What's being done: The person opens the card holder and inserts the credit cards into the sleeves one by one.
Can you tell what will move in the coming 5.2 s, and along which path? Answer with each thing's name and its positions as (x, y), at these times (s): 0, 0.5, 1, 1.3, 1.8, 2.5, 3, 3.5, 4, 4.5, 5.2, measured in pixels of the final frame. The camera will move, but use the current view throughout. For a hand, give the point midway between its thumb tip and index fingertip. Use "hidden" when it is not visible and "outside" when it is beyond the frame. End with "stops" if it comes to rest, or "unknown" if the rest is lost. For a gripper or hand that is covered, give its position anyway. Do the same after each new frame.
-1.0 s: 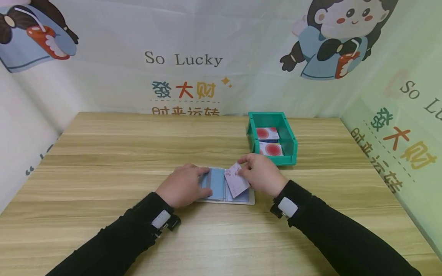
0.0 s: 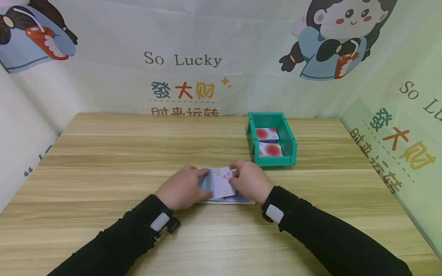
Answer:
pale pink patterned credit card: (223, 182) (218, 184) (214, 184) (213, 185) (213, 185) hidden hidden hidden hidden hidden hidden
left hand: (206, 179) (207, 179) (207, 180) (206, 178) (208, 175) (212, 167) (224, 174) (219, 178) stops
right hand: (223, 172) (220, 176) (217, 177) (216, 180) (217, 180) (232, 181) (229, 178) (228, 180) (222, 181) (222, 185) (221, 185)

